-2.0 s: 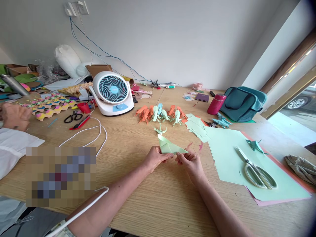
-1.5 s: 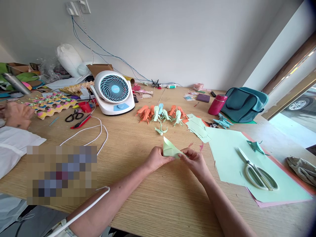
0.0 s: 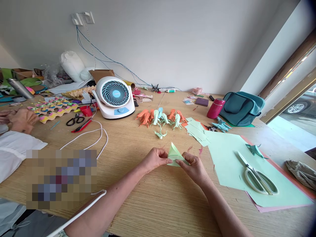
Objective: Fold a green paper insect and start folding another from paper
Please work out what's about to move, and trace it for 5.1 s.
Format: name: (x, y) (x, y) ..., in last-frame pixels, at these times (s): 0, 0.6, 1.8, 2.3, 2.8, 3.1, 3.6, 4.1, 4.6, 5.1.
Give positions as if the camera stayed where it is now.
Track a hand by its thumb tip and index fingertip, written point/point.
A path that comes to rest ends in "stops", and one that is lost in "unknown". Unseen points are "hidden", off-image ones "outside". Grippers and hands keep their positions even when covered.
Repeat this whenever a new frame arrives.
light green folded paper: (175, 155) (174, 155) (173, 158) (174, 161) (174, 161) (174, 162) stops
left hand: (176, 162)/(167, 162) (176, 162)/(169, 160) (175, 162)/(164, 162) (176, 163)/(168, 163) (176, 163)/(173, 160) (177, 164)/(174, 161) (177, 163)/(174, 159) stops
right hand: (177, 159)/(186, 167) (176, 160)/(184, 167) (174, 161)/(178, 167) (175, 160)/(181, 168) stops

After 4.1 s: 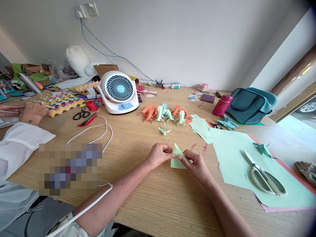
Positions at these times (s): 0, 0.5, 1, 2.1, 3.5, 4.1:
light green folded paper: (177, 158) (178, 160) (178, 160) (178, 162) (177, 165) (177, 166)

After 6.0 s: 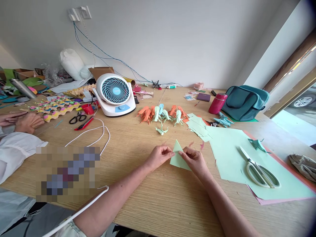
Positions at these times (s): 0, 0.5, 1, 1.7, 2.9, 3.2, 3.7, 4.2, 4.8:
light green folded paper: (178, 157) (181, 164) (182, 169) (176, 158) (180, 166) (179, 163) (177, 151) (172, 142) (172, 145)
left hand: (178, 153)/(172, 157) (179, 156)/(171, 161) (179, 161)/(172, 163) (175, 150)/(171, 157) (177, 157)/(170, 161) (176, 154)/(169, 159) (174, 148)/(170, 153) (173, 147)/(168, 150) (176, 153)/(171, 154)
right hand: (178, 152)/(182, 159) (175, 154)/(182, 159) (191, 143)/(189, 148) (175, 154)/(183, 163) (181, 149)/(181, 157) (192, 144)/(189, 148) (177, 152)/(185, 162) (178, 151)/(181, 159) (175, 157)/(182, 162)

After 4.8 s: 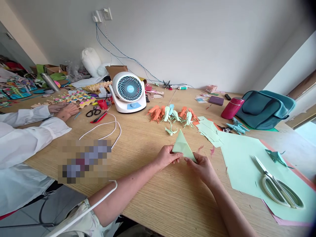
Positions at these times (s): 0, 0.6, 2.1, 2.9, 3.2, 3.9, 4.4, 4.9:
light green folded paper: (182, 146) (181, 144) (179, 165) (178, 167) (177, 167) (184, 167) (195, 175) (192, 176)
large white-handled scissors: (276, 185) (276, 185) (276, 185) (276, 185) (268, 180) (236, 159) (205, 165) (203, 170)
left hand: (186, 155)/(180, 155) (181, 145)/(179, 149) (180, 146)/(179, 154) (179, 145)/(180, 151) (179, 146)/(180, 151) (185, 146)/(182, 152) (194, 147)/(189, 153) (189, 148)/(186, 154)
right hand: (184, 158)/(191, 165) (189, 156)/(193, 165) (176, 167)/(187, 173) (242, 160)/(241, 157) (266, 178)/(271, 178) (236, 166)/(234, 165) (195, 175)/(204, 186) (193, 179)/(202, 190)

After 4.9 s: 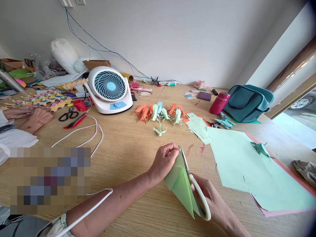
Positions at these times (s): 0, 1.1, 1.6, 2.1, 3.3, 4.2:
light green folded paper: (181, 182) (182, 184) (182, 184) (182, 183) (179, 167) (182, 157)
large white-handled scissors: (192, 180) (190, 180) (190, 179) (190, 178) (246, 175) (246, 175)
left hand: (178, 151)/(175, 158) (177, 151)/(173, 158) (177, 152)/(174, 158) (178, 152)/(174, 158) (176, 145)/(172, 152) (181, 148)/(175, 157)
right hand: (183, 186)/(193, 196) (182, 185)/(191, 197) (181, 187)/(185, 197) (183, 183)/(187, 196) (194, 168)/(190, 162) (184, 164)/(188, 175)

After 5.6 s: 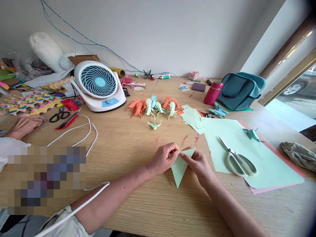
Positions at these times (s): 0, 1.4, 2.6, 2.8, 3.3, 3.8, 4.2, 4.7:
light green folded paper: (180, 167) (181, 158) (180, 167) (179, 166) (178, 171) (178, 173) (175, 166) (180, 153)
left hand: (179, 151)/(176, 157) (179, 148)/(173, 151) (181, 152)/(175, 155) (177, 152)/(174, 156) (179, 156)/(175, 159) (180, 159)/(178, 162) (176, 152)/(173, 155) (173, 142)/(178, 142)
right hand: (180, 153)/(181, 158) (193, 146)/(195, 150) (182, 155)/(190, 164) (183, 155)/(190, 164) (181, 157)/(186, 165) (178, 160)/(181, 165) (181, 158)/(185, 165) (189, 149)/(192, 157)

